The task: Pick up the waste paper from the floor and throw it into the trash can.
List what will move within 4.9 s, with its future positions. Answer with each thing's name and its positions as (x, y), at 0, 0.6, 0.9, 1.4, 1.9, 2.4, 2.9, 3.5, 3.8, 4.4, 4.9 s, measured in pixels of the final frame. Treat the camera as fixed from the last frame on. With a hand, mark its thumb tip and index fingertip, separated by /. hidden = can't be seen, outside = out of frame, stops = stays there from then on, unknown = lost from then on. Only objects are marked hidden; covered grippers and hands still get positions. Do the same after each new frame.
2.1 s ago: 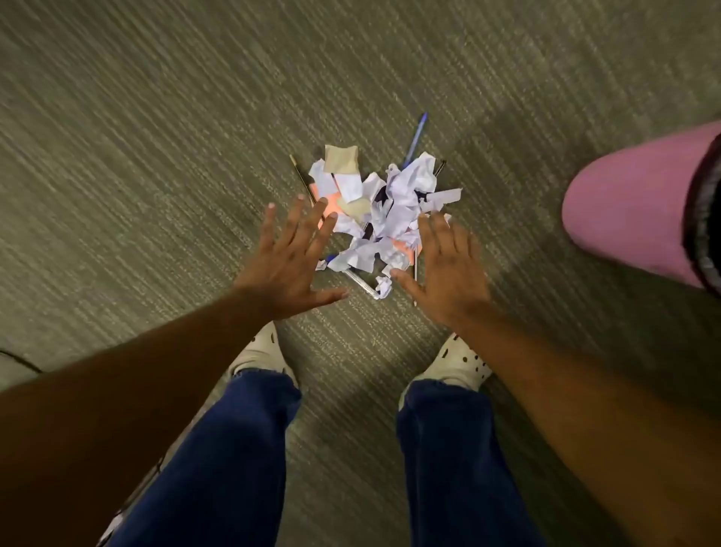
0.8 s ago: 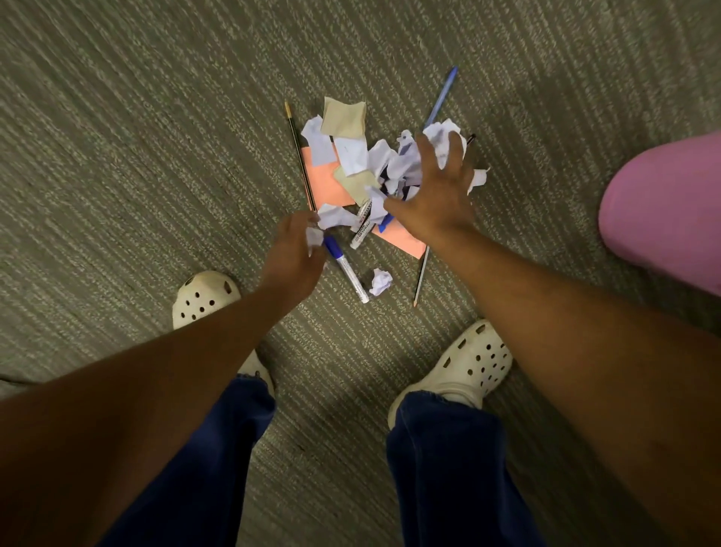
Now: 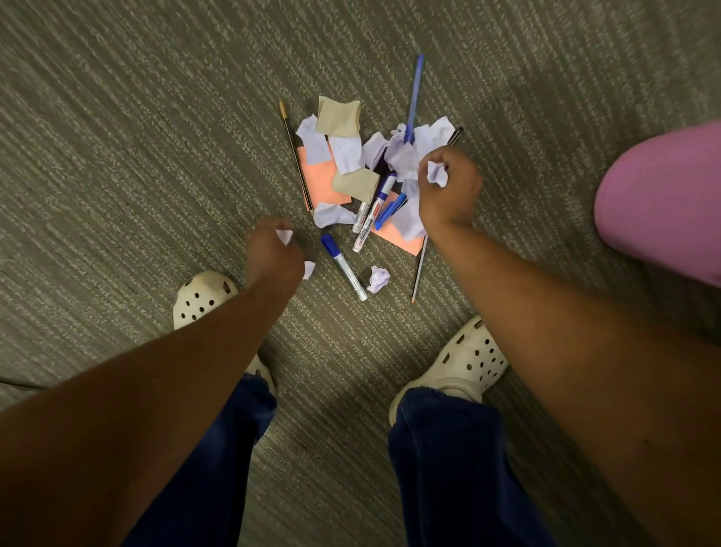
handful of crumpled white paper: (284, 237) (596, 190) outside outside hidden hidden hidden hidden hidden hidden hidden
bunch of crumpled white paper: (435, 176) (631, 218) outside outside stops
handful of beige and white paper scraps: (354, 180) (354, 180) (354, 180) (354, 180) (354, 180) (354, 180) (354, 180) (351, 186) (356, 175) (352, 156) (543, 149)
handful of crumpled white paper scraps: hidden hidden hidden hidden (431, 220) (431, 220) (434, 219) (441, 189) (409, 162) (411, 161) (640, 227)
left hand: (290, 246)/(291, 227) (660, 170)/(659, 162) outside outside (480, 178)/(484, 175) (302, 285)/(313, 267) (329, 238)/(331, 223) (335, 207)/(326, 199) (347, 189)/(352, 154) (344, 168)/(345, 143) (576, 146)/(549, 171)
right hand: (432, 184)/(426, 177) (720, 221)/outside outside outside (516, 275)/(509, 267) (390, 298)/(368, 272) (421, 224)/(450, 195) (458, 208)/(449, 187) (399, 184)/(419, 136) (419, 183)/(420, 165) (650, 214)/(652, 226)

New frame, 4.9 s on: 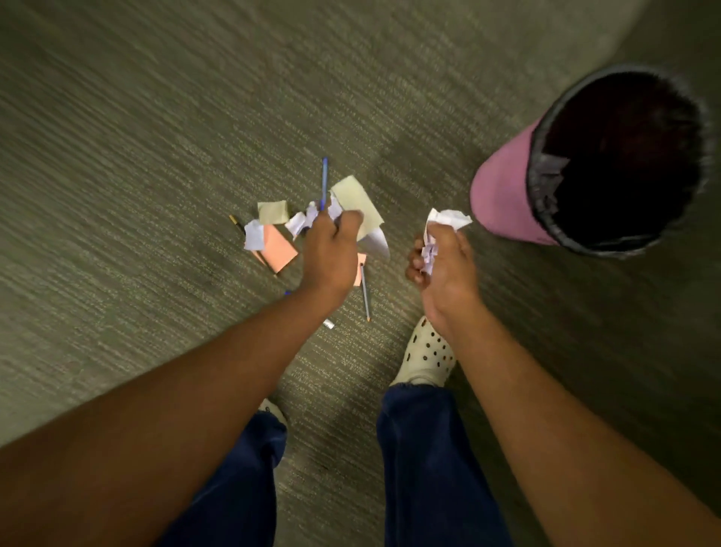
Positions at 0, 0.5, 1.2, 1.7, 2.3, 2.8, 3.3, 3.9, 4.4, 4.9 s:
handful of beige and white paper scraps: (358, 212) (642, 168) hidden hidden hidden hidden hidden hidden hidden hidden
handful of crumpled white paper scraps: (439, 232) (681, 172) hidden hidden hidden hidden hidden hidden hidden hidden
beige and white paper scraps: (273, 212) (273, 212) (273, 212) (273, 212) (273, 212) (268, 211) (279, 214) (396, 209) (657, 141) hidden
white paper scraps: (311, 215) (311, 215) (311, 215) (311, 215) (317, 217) (285, 227) (293, 225) (473, 200) outside hidden
left hand: (355, 214)/(359, 224) (683, 130)/(683, 173) (407, 213)/(396, 195) (279, 279)/(276, 254) (254, 243)/(255, 231) (272, 223)/(249, 210) (269, 216)/(266, 208) (391, 221)/(369, 187) (713, 129)/(665, 143) (481, 231)/(469, 229)
right hand: (424, 228)/(424, 235) outside/(680, 147) (492, 240)/(488, 243) (344, 245)/(337, 232) (337, 218)/(339, 213) (306, 237)/(300, 213) (306, 218)/(302, 215) (440, 213)/(443, 206) outside/(692, 163) (522, 250)/(516, 248)

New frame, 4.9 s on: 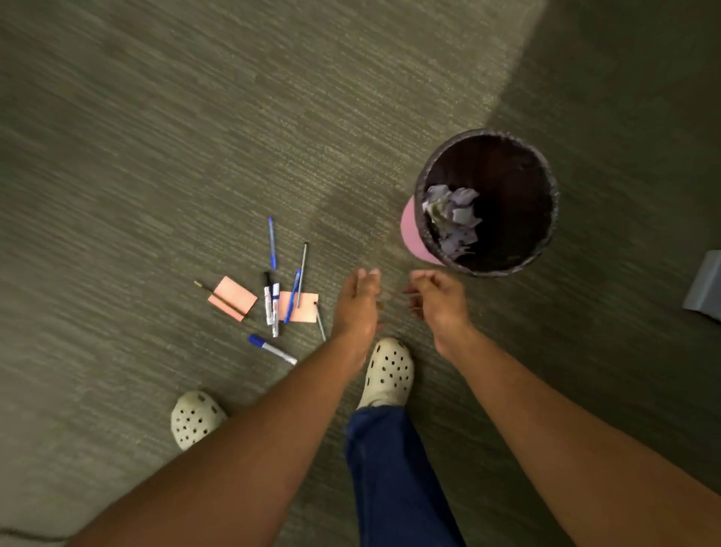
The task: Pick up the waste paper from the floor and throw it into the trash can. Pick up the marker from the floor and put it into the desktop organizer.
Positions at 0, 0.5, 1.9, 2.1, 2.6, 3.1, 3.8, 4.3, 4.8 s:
white marker with blue cap: (273, 350) (273, 350) (246, 337) (245, 333) (245, 349) (219, 346) hidden hidden hidden
white marker with blue and white cap: (275, 310) (275, 310) (278, 311) (268, 315) (245, 334) (226, 332) hidden hidden hidden
white marker with black cap: (268, 299) (268, 299) (268, 299) (268, 299) (263, 298) (264, 314) hidden hidden hidden
left hand: (374, 272)/(372, 270) (258, 359)/(259, 361) (252, 334)/(252, 331) (255, 331)/(257, 324) (253, 344)/(250, 340) (230, 342)/(233, 342) unknown
right hand: (415, 281)/(408, 281) (304, 349)/(306, 351) (272, 310)/(285, 301) (260, 314)/(273, 314) (252, 293)/(266, 277) (255, 314)/(254, 278) unknown

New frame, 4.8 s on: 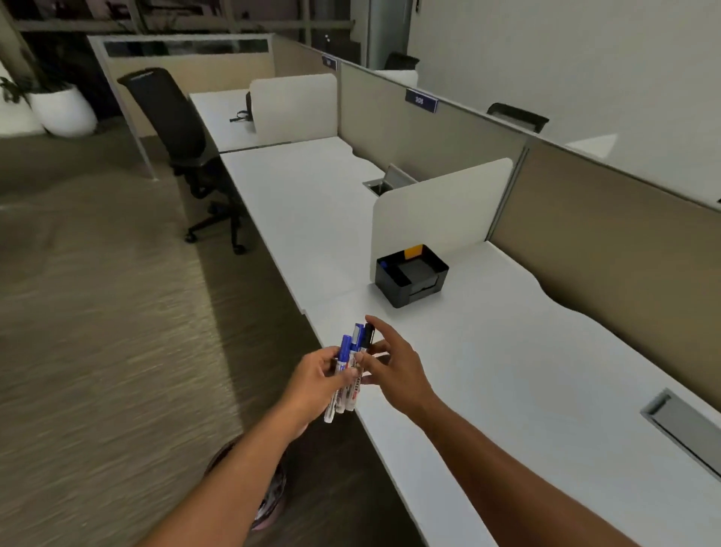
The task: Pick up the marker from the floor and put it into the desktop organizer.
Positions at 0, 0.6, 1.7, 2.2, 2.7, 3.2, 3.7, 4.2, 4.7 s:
white marker with blue cap: (338, 377) (381, 320) (359, 295) (376, 294) (364, 293) (362, 289) (375, 286) (401, 237) (390, 253)
white marker with blue and white cap: (350, 365) (392, 313) (366, 291) (384, 280) (400, 237) (384, 254) stops
white marker with black cap: (360, 365) (414, 317) (382, 259) stops
left hand: (357, 369)/(356, 351) (400, 311)/(397, 305) (372, 287)/(369, 286) (387, 288)/(384, 287) (372, 285)/(365, 286) (368, 285)/(365, 279) (375, 290)/(374, 280) (378, 290)/(372, 281) (373, 291)/(369, 284)
right hand: (356, 350)/(365, 316) (420, 300)/(429, 283) (391, 255)/(382, 248) (380, 275)/(384, 267) (405, 233)/(407, 225) (393, 253)/(392, 247) (371, 281)/(375, 273) (404, 234)/(406, 230) (391, 254)/(390, 251)

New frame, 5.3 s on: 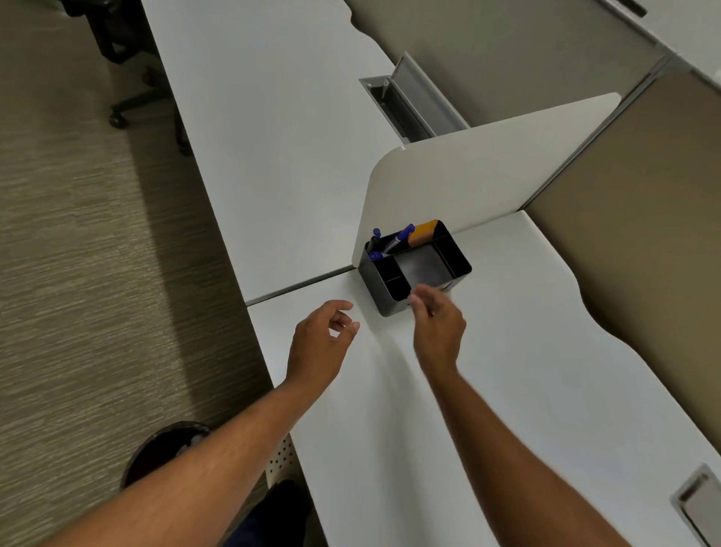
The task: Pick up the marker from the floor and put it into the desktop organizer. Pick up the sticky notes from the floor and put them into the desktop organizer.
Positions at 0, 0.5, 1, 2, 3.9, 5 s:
left hand: (355, 322)/(351, 308) (362, 374)/(356, 352) outside outside outside outside
right hand: (414, 299)/(414, 291) (371, 379)/(374, 353) outside/(172, 525) outside outside outside

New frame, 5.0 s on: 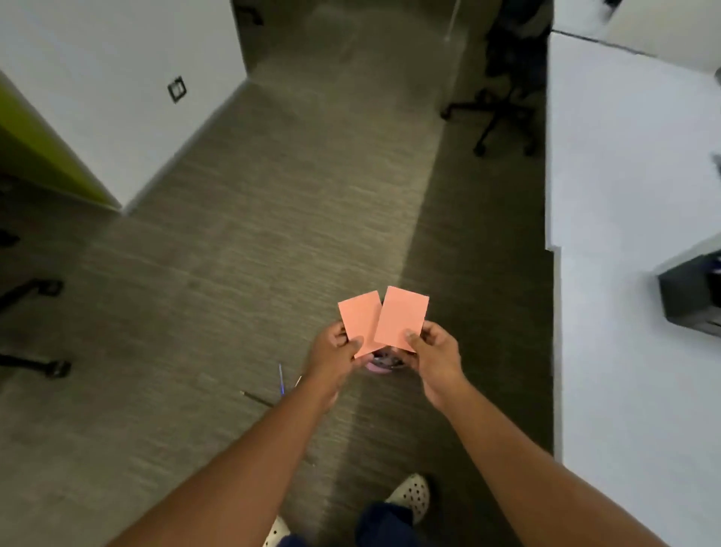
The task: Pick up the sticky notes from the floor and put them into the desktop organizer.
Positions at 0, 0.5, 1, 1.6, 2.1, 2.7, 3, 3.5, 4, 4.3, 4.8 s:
orange sticky note pad: (401, 318) (655, 288) outside outside outside outside outside outside stops
orange sticky note pad: (362, 323) (596, 278) (718, 304) outside (709, 270) (696, 271) (704, 270) outside outside outside outside
left hand: (359, 343)/(358, 329) (599, 292)/(593, 279) outside/(715, 298) outside (695, 270)/(698, 263) (680, 271)/(695, 268) (689, 271)/(701, 265) outside (717, 288)/outside (704, 290)/(708, 290) (720, 280)/outside
right hand: (408, 334)/(407, 327) (650, 297)/(647, 292) outside outside outside outside outside outside outside outside outside

